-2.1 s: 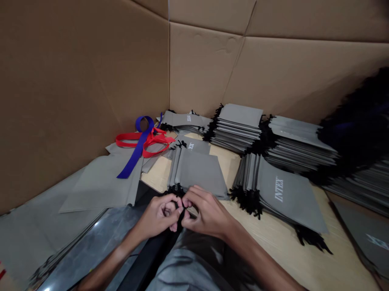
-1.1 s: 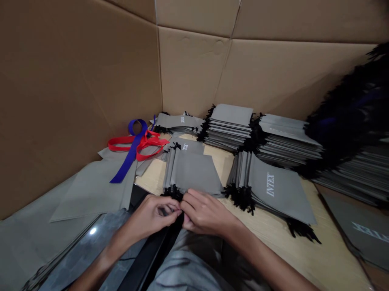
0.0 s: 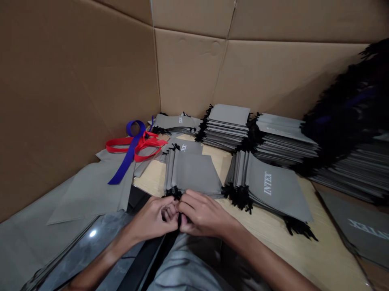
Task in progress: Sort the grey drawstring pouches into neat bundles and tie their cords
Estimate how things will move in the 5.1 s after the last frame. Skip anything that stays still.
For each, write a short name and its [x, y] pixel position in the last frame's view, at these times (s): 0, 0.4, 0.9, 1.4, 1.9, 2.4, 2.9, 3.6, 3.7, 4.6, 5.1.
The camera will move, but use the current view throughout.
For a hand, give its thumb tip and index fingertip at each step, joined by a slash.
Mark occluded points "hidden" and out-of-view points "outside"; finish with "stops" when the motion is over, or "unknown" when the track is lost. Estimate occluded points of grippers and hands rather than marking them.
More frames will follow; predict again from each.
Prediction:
black drawstring cord: [179, 215] [179, 215] [177, 207] [174, 203] [173, 204] [170, 206] [169, 210] [169, 207] [169, 206] [170, 206] [164, 207]
left hand: [174, 219]/[171, 219] [175, 219]/[170, 218] [177, 207]/[175, 209] [171, 199]/[170, 198] [172, 205]/[171, 199] [169, 207]/[172, 201] [171, 212]/[170, 210] [167, 209]/[168, 210] [168, 209]/[167, 211] [172, 212]/[171, 204] [161, 214]/[161, 201]
right hand: [187, 213]/[183, 216] [186, 217]/[181, 217] [184, 212]/[180, 211] [179, 210]/[177, 209] [178, 210]/[176, 209] [177, 213]/[174, 211] [176, 217]/[171, 214] [177, 217]/[173, 214] [177, 217]/[173, 214] [173, 214]/[170, 212] [168, 212]/[164, 203]

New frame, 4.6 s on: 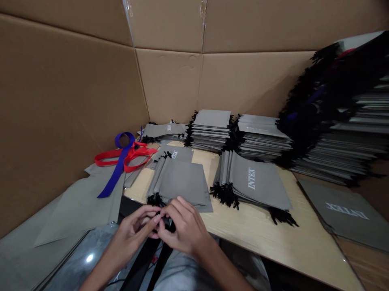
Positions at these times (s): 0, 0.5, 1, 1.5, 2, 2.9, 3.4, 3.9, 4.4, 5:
black drawstring cord: [160, 213] [155, 214] [153, 215] [152, 215] [151, 215] [154, 216] [154, 217] [156, 216] [155, 217] [151, 219]
left hand: [162, 219]/[162, 211] [153, 221]/[153, 210] [148, 222]/[149, 211] [149, 219]/[143, 208] [147, 219]/[142, 210] [154, 224]/[151, 212] [155, 222]/[154, 211] [153, 224]/[155, 220] [151, 226]/[152, 214] [150, 225]/[151, 224]
right hand: [164, 221]/[161, 219] [160, 219]/[155, 211] [158, 219]/[154, 215] [158, 218]/[157, 216] [158, 218]/[156, 215] [159, 217]/[157, 215] [158, 219]/[158, 218] [160, 218]/[161, 221] [162, 217]/[160, 219] [154, 227]/[152, 218]

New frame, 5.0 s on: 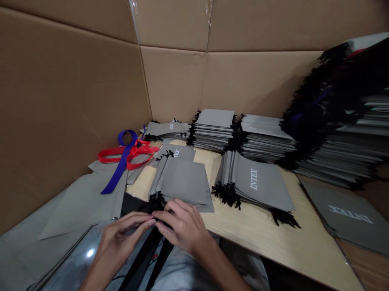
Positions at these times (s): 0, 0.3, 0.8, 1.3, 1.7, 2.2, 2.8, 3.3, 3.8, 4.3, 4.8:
left hand: [152, 222]/[153, 221] [152, 222]/[153, 222] [152, 223]/[153, 224] [149, 225]/[150, 224] [156, 227]/[152, 215] [154, 221]/[157, 215] [154, 226]/[155, 221] [150, 223]/[152, 212] [148, 223]/[148, 219] [149, 223]/[146, 220] [149, 222]/[152, 218]
right hand: [156, 223]/[154, 215] [158, 221]/[156, 215] [158, 222]/[155, 217] [161, 218]/[158, 213] [162, 216]/[159, 215] [159, 217]/[160, 214] [163, 218]/[162, 218] [161, 215]/[160, 214] [161, 214]/[159, 213] [161, 214]/[159, 213] [155, 223]/[154, 212]

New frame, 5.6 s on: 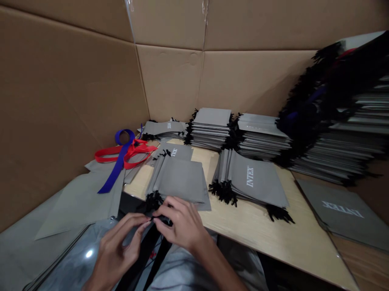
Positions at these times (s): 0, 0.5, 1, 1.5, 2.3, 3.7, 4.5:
black drawstring cord: [151, 217] [150, 214] [155, 213] [155, 214] [157, 214] [155, 204] [158, 204]
left hand: [143, 225]/[150, 222] [144, 222]/[143, 220] [152, 224]/[155, 214] [151, 224]/[153, 216] [153, 222]/[152, 217] [156, 209]/[147, 203] [156, 211]/[154, 207]
right hand: [156, 220]/[154, 217] [157, 217]/[155, 213] [159, 215]/[157, 216] [161, 214]/[160, 217] [159, 217]/[160, 219] [158, 222]/[160, 220] [160, 207]/[156, 201]

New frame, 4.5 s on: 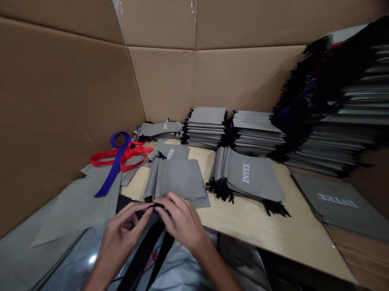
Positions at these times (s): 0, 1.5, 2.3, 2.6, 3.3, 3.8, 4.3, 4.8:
black drawstring cord: [156, 205] [154, 205] [148, 208] [153, 212] [156, 215] [149, 211] [150, 213] [151, 214]
left hand: [153, 212]/[152, 208] [148, 210]/[145, 205] [143, 213]/[138, 212] [158, 227]/[156, 224] [153, 223]/[153, 221] [142, 241]/[140, 246] [156, 213]/[156, 219] [152, 215]/[150, 215]
right hand: [158, 208]/[153, 202] [162, 205]/[156, 198] [184, 188]/[180, 189] [184, 188]/[180, 189] [182, 188]/[178, 190] [181, 189]/[177, 191] [171, 198]/[166, 200] [160, 217]/[151, 216]

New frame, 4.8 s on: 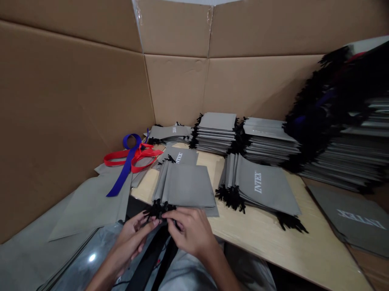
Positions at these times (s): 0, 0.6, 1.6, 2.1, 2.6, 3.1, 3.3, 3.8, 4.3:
black drawstring cord: [159, 217] [157, 214] [163, 218] [164, 219] [163, 220] [167, 217] stops
left hand: [161, 218]/[158, 217] [157, 219]/[150, 219] [170, 221]/[169, 223] [168, 227]/[162, 222] [161, 225]/[157, 225] [171, 226]/[168, 224] [170, 224]/[168, 226] [170, 224]/[169, 223] [169, 225]/[169, 222]
right hand: [169, 220]/[160, 219] [171, 220]/[162, 219] [187, 198]/[181, 200] [187, 197]/[182, 199] [186, 198]/[180, 200] [177, 231]/[167, 215] [171, 246]/[168, 217] [169, 259]/[172, 222] [168, 262]/[171, 223]

